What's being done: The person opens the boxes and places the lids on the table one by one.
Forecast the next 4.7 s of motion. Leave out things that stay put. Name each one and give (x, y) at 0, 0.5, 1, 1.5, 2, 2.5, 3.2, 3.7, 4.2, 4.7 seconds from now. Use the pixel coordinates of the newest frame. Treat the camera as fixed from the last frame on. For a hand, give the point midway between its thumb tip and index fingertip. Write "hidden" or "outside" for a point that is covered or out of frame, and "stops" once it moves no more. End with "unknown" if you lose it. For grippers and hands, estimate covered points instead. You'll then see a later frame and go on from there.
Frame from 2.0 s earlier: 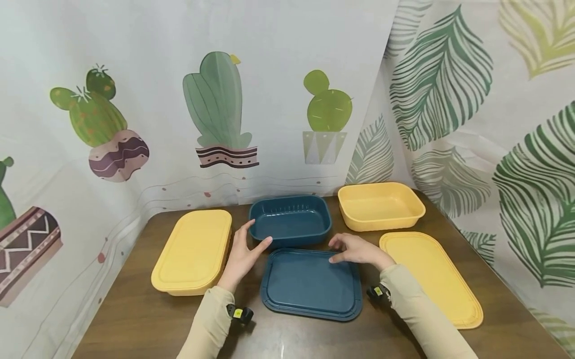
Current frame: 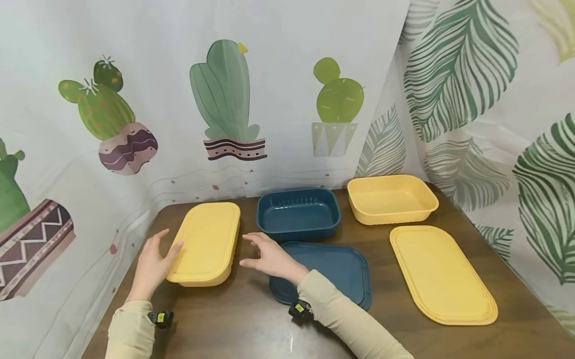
left hand: (174, 237) (178, 241) (178, 242) (179, 243) (181, 246) (184, 246) (186, 247) (181, 243) (184, 249) (187, 249)
right hand: (242, 250) (226, 250) (227, 250) (231, 245) (237, 239) (240, 234) (241, 232) (239, 237) (243, 230) (246, 225)

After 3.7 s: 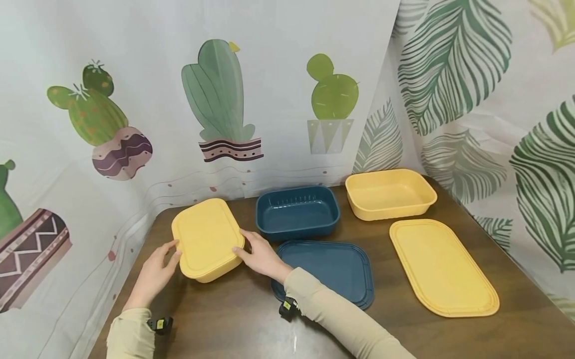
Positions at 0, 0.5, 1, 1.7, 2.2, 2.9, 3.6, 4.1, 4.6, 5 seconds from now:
yellow plastic lid: (208, 236) (205, 237) (205, 234) (205, 235) (204, 236) (202, 236) (202, 236) (202, 234) (202, 230) (201, 226)
yellow plastic box: (209, 248) (207, 249) (207, 247) (206, 248) (205, 248) (204, 248) (204, 248) (204, 246) (203, 242) (203, 238)
left hand: (180, 246) (182, 252) (186, 252) (169, 245) (171, 244) (171, 249) (157, 246) (161, 249) (164, 249) (167, 248)
right hand: (238, 238) (242, 231) stops

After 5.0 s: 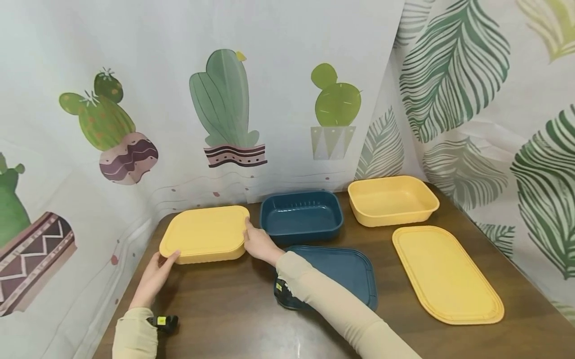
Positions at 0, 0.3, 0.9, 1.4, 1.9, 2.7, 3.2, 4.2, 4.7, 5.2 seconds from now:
right hand: (246, 224) (246, 222) (245, 218) (245, 216) (245, 216) (245, 216) (241, 214) (227, 235) stops

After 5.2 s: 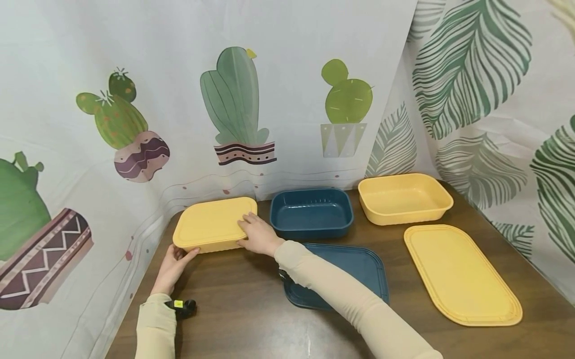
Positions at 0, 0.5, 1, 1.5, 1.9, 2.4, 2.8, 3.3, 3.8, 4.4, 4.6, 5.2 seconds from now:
right hand: (239, 232) (239, 233) (239, 233) (238, 233) (236, 231) (233, 228) (234, 233) (232, 234) (230, 230) stops

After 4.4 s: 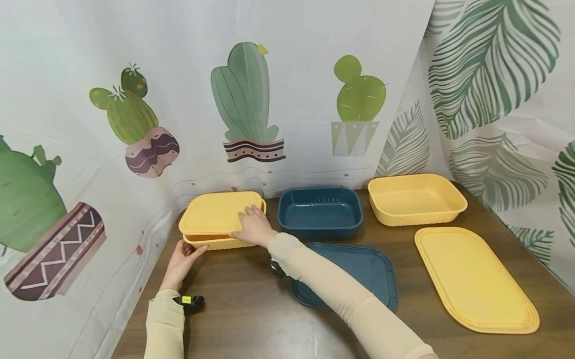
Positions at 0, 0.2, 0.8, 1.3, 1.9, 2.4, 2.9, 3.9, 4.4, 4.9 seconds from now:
yellow plastic lid: (221, 212) (221, 211) (220, 210) (220, 210) (219, 209) (219, 208) (219, 206) (220, 202) stops
right hand: (236, 225) (235, 224) (235, 224) (239, 229) (238, 222) (239, 217) (241, 213) (241, 204) (241, 203) (243, 198)

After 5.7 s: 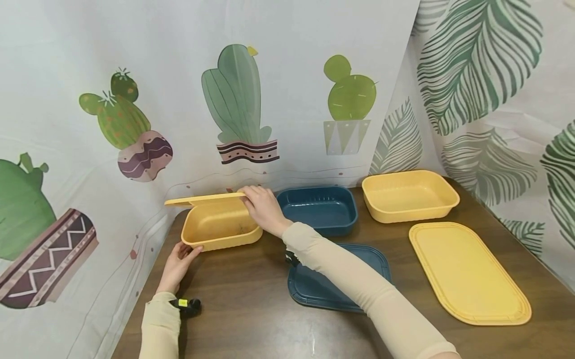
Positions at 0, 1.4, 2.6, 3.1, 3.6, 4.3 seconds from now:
yellow plastic lid: (210, 198) (212, 201) (225, 240) (228, 261) (230, 271) (233, 273)
yellow plastic box: (222, 226) (222, 228) (225, 205) (225, 218) stops
right hand: (240, 196) (243, 196) (250, 219) (250, 232) (254, 242) (261, 245)

